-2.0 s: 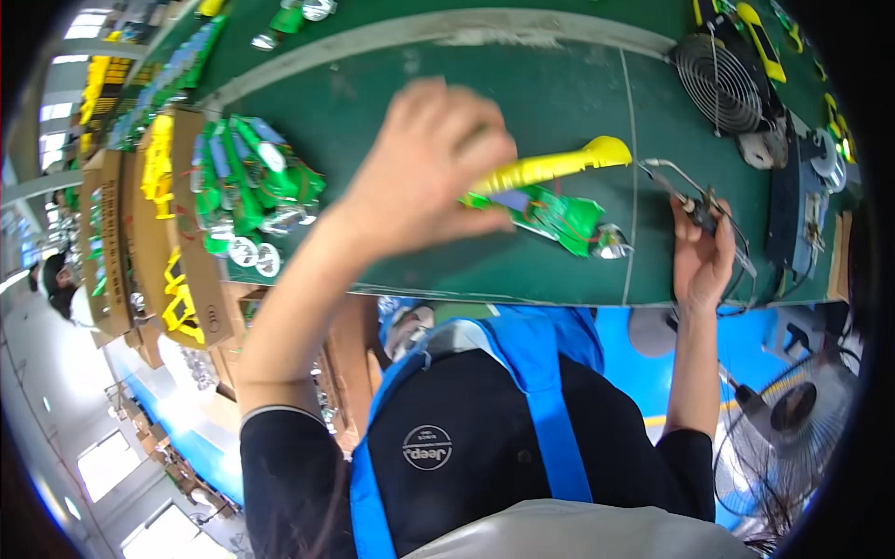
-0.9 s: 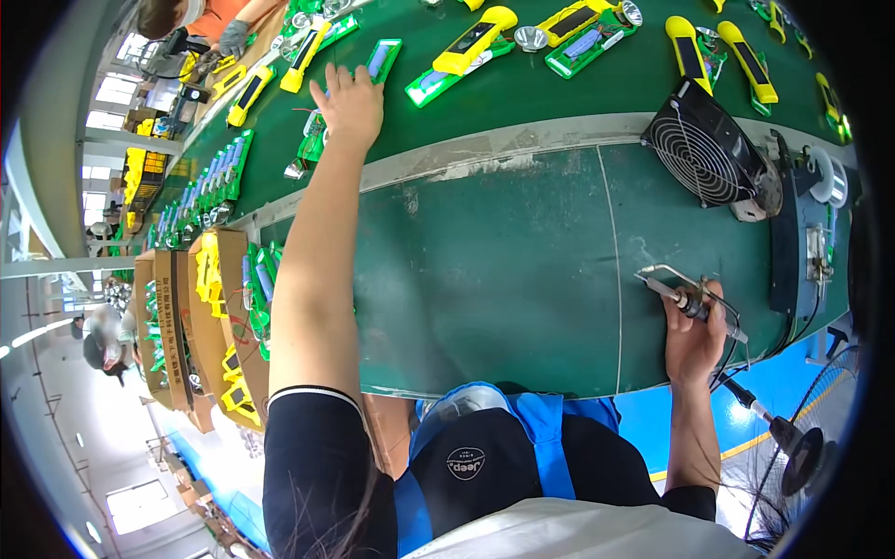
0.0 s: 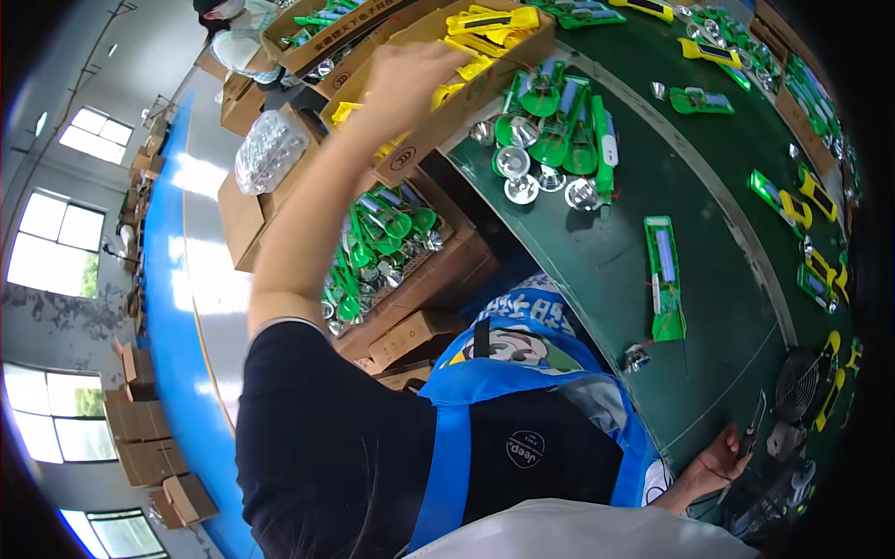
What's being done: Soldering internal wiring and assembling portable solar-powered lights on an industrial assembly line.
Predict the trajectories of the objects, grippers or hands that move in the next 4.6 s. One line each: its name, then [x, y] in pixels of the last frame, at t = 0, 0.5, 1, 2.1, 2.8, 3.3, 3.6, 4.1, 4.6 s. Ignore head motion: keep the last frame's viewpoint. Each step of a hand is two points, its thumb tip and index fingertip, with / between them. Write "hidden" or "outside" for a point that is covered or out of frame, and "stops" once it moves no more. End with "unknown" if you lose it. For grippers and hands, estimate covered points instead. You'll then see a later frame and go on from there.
soldering iron with solder feed tube: [748, 437] [753, 428] [745, 452] [758, 470] [744, 402] [715, 480] [704, 462] [690, 455] [685, 451]
green housing with battery and circuit board: [664, 279] [664, 279] [664, 279] [664, 279] [665, 292] [689, 370] [691, 386] stops
bunch of yellow solar panel covers: [468, 59] [455, 68] [534, 34] [745, 313] stops
single yellow solar panel cover: hidden hidden hidden [698, 386] [717, 348] [718, 337] stops
left hand: [433, 90]/[470, 57] [428, 103]/[447, 54] [500, 64]/outside [737, 376]/[757, 355] [636, 241]/[672, 251] [662, 372]/[683, 374] [670, 387]/[682, 386] [678, 371]/[687, 371] [679, 372]/[687, 370]
right hand: [748, 453]/[748, 439] [752, 450]/[748, 439] [742, 467]/[748, 446] [749, 493]/[760, 466] [745, 423]/[756, 395] [714, 502]/[727, 480] [709, 481]/[706, 467] [697, 460]/[696, 456] [691, 454]/[692, 453]

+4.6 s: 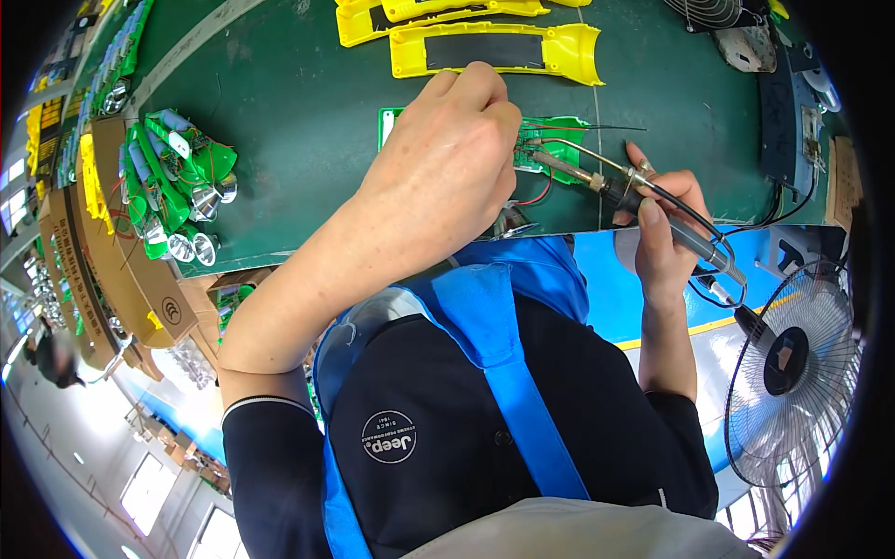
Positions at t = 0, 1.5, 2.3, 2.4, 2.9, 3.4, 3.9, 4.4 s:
soldering iron with solder feed tube: [632, 198] [667, 108] [653, 99] [638, 104] [597, 108] [593, 108] [628, 102] [633, 106]
green housing with battery and circuit board: [526, 147] [471, 168] [419, 172] stops
single yellow solar panel cover: [494, 53] [494, 53] [528, 101] stops
left hand: [492, 152]/[492, 143] [467, 157]/[466, 128] [439, 87]/[434, 81] [444, 87]/[439, 80] [461, 91]/[455, 84] stops
right hand: [643, 196]/[646, 188] [653, 152]/[676, 78] [674, 117]/[664, 88] [656, 101]/[642, 87] [610, 91]/[606, 91] [603, 91]/[603, 90] [647, 98]/[630, 90] [667, 102]/[642, 93]

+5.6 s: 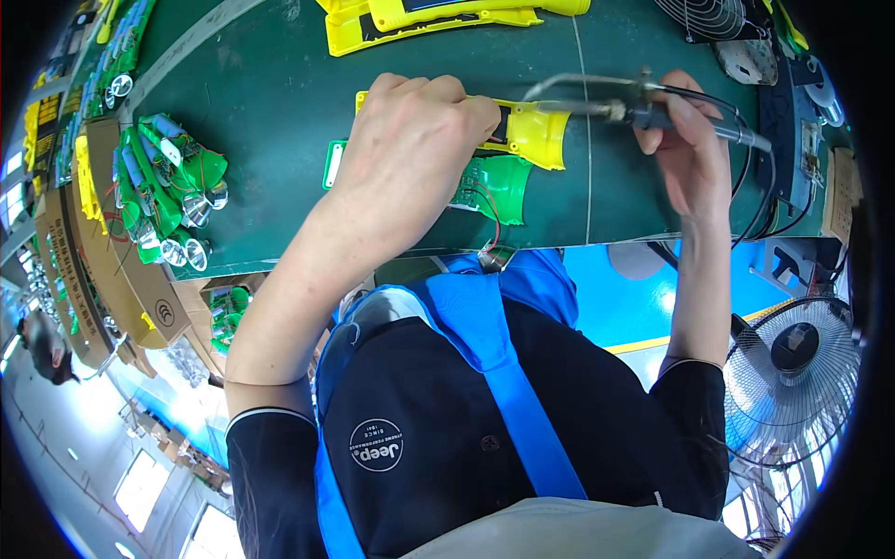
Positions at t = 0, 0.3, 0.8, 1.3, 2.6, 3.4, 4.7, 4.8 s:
soldering iron with solder feed tube: [652, 115] [621, 129] [641, 143] [634, 139] [603, 137] [653, 115] [594, 178] [593, 178]
single yellow solar panel cover: [501, 127] [500, 127] [499, 127] [499, 127] [505, 125] [463, 118] stops
left hand: [471, 132]/[472, 126] [469, 128]/[466, 125] [474, 125]/[467, 127] [474, 124]/[468, 123] [480, 120]/[472, 119] [375, 254]/[388, 239] [437, 191]/[437, 186] [436, 190]/[436, 182]
right hand: [690, 101]/[658, 92] [631, 113]/[622, 115] [654, 137]/[645, 126] [656, 123]/[642, 118] [591, 164]/[612, 120] [664, 136]/[670, 98] [607, 158]/[606, 151] [609, 157]/[607, 150]

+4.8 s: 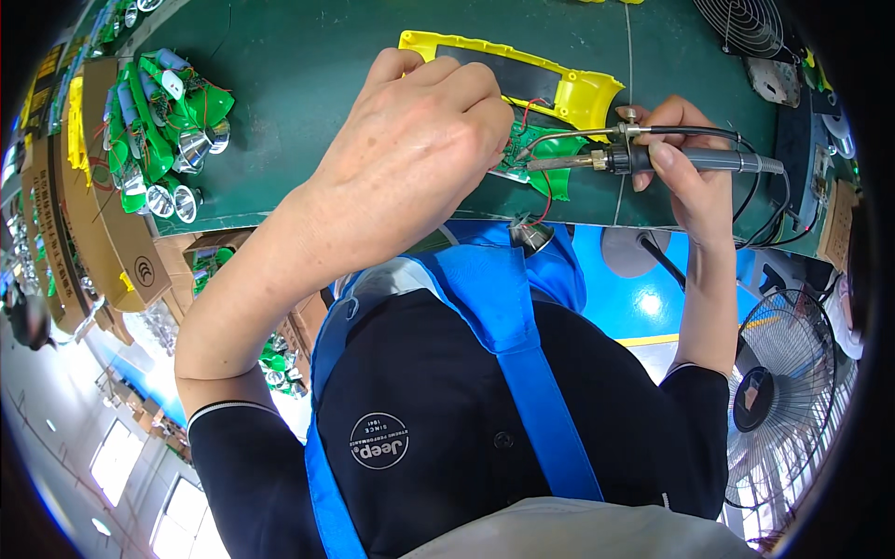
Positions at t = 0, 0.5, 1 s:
soldering iron with solder feed tube: [632, 159] [657, 169] [723, 150]
left hand: [471, 149]/[476, 139] [471, 148]/[476, 140] [487, 62]/[501, 34]
right hand: [653, 141]/[646, 136] [678, 156]/[664, 148] [747, 163]/[716, 130]

